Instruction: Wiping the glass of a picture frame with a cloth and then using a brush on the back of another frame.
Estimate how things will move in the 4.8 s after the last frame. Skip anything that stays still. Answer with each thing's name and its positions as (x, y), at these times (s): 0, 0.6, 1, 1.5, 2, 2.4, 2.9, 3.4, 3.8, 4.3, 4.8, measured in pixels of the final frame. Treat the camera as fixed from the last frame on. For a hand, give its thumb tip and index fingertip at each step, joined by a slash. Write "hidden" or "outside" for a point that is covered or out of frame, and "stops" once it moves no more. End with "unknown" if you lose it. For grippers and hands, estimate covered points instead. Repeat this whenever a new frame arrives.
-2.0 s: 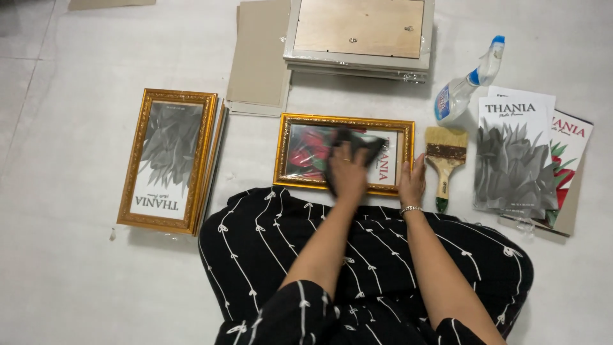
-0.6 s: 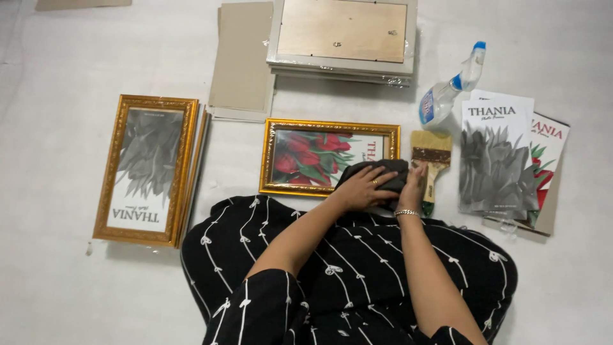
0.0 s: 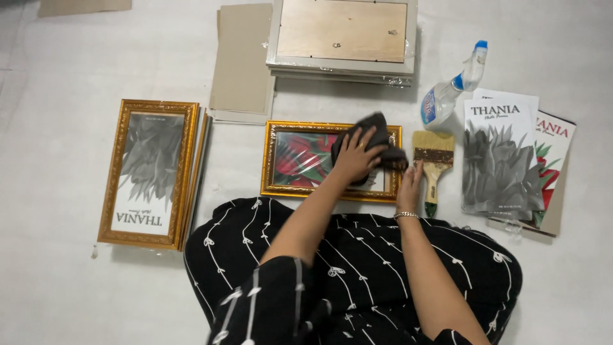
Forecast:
dark grey cloth: (367, 149) (326, 139) (313, 181) (293, 138) (283, 175) (285, 142) (279, 183) (305, 141) (395, 149) (307, 150) (362, 167)
left hand: (380, 161)/(385, 148) (342, 148)/(346, 133) (325, 198)/(333, 185) (308, 143)/(310, 127) (295, 189)/(297, 175) (299, 144)/(298, 131) (288, 200)/(290, 185) (320, 144)/(320, 129) (417, 157)/(420, 147) (310, 162)/(315, 141) (376, 177)/(377, 160)
right hand: (411, 166)/(422, 160) (403, 167)/(416, 159) (404, 167)/(417, 158) (402, 167)/(415, 157) (401, 168)/(413, 159) (395, 169)/(409, 160) (393, 169)/(407, 161) (393, 170)/(407, 161) (407, 174)/(418, 164) (409, 168)/(413, 166) (424, 166)/(434, 162)

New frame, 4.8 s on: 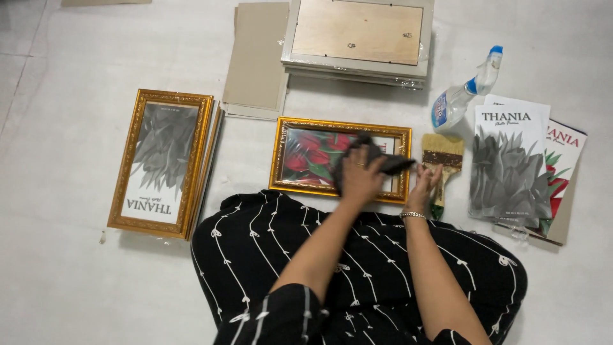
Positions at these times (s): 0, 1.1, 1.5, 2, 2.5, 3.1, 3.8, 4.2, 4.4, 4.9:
dark grey cloth: (369, 165) (330, 177) (386, 176) (377, 154) (345, 149) (321, 174) (301, 165) (299, 148) (301, 131) (291, 169)
left hand: (382, 175)/(385, 158) (340, 201)/(349, 190) (395, 196)/(405, 188) (387, 170)/(392, 159) (356, 162)/(362, 150) (328, 192)/(337, 181) (314, 179)/(317, 166) (314, 155)/(314, 144) (319, 132)/(318, 123) (291, 187)/(295, 174)
right hand: (431, 166)/(442, 162) (431, 162)/(441, 160) (434, 166)/(440, 163) (429, 167)/(437, 164) (425, 167)/(435, 163) (423, 169)/(433, 164) (422, 167)/(433, 163) stops

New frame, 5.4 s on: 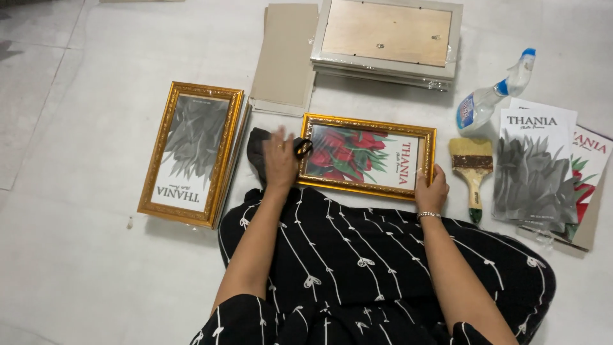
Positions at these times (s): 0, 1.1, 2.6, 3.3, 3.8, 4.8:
gold picture frame with red tulip insert: (365, 157) (376, 141) (375, 156) stops
wide paintbrush with green tip: (472, 172) (472, 172) (472, 172) (472, 168) (476, 160) (448, 161)
left hand: (290, 155)/(291, 135) (298, 126)/(300, 129) (307, 156)/(303, 144) (307, 165)/(302, 151) (308, 168)/(304, 156) (310, 170)/(301, 155)
right hand: (419, 174)/(435, 165) (445, 157)/(451, 149) (440, 176)/(448, 167) (464, 184)/(474, 175) (472, 185)/(492, 173) (436, 163)/(433, 154)

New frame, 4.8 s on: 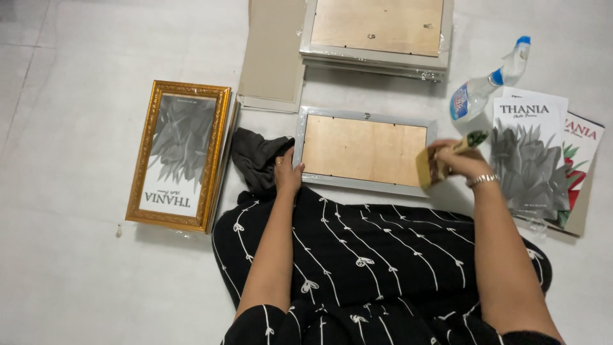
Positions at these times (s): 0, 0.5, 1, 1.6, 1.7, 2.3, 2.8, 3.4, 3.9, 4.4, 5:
wide paintbrush with green tip: (448, 158) (449, 151) (430, 183) (310, 160) (322, 168) (418, 175) (323, 161) (332, 112) (479, 127) (340, 139) (402, 153)
left hand: (302, 165)/(293, 150) (303, 164)/(295, 149) (301, 156)/(298, 148) (277, 145)/(296, 147) (279, 146)/(298, 148) (282, 146)/(301, 149) (287, 147)/(305, 152) (286, 147)/(304, 150) (285, 152)/(303, 153) (287, 148)/(302, 153) (282, 147)/(300, 150)
right hand: (433, 157)/(429, 147) (429, 153)/(430, 142) (428, 196)/(416, 179) (313, 171)/(303, 159) (323, 177)/(313, 163) (417, 187)/(405, 175) (317, 166)/(310, 153) (324, 110)/(327, 98) (469, 129)/(471, 120) (340, 148)/(336, 128) (384, 143)/(401, 144)

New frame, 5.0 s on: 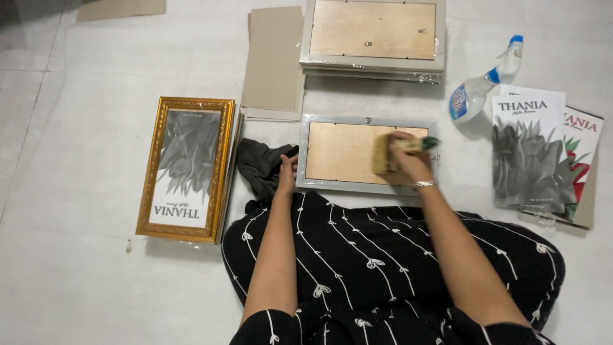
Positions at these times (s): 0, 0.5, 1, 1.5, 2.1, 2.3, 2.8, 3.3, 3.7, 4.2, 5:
wide paintbrush with green tip: (399, 150) (378, 161) (329, 164) (449, 179) (324, 173) (347, 173) (455, 180) (349, 175) (344, 158) (441, 148) (346, 128)
right hand: (381, 142)/(398, 143) (378, 171)/(372, 151) (319, 163)/(319, 151) (433, 172)/(446, 177) (311, 173)/(310, 159) (337, 172)/(337, 159) (447, 180)/(451, 168) (344, 180)/(340, 166) (332, 157)/(334, 145) (431, 142)/(437, 142) (335, 125)/(337, 116)

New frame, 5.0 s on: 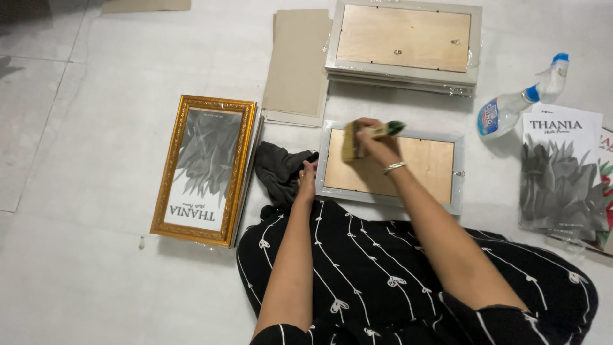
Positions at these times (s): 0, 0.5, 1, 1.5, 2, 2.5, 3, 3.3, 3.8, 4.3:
wide paintbrush with green tip: (367, 136) (482, 147) (353, 139) (381, 144) (486, 178) (341, 177) (397, 186) (479, 189) (473, 149) (426, 165)
right hand: (356, 132)/(358, 123) (480, 145)/(478, 132) (347, 141)/(357, 134) (371, 140)/(374, 128) (484, 174)/(490, 176) (329, 178)/(328, 164) (385, 187)/(383, 174) (467, 186)/(474, 168) (460, 150)/(473, 146) (417, 170)/(421, 162)

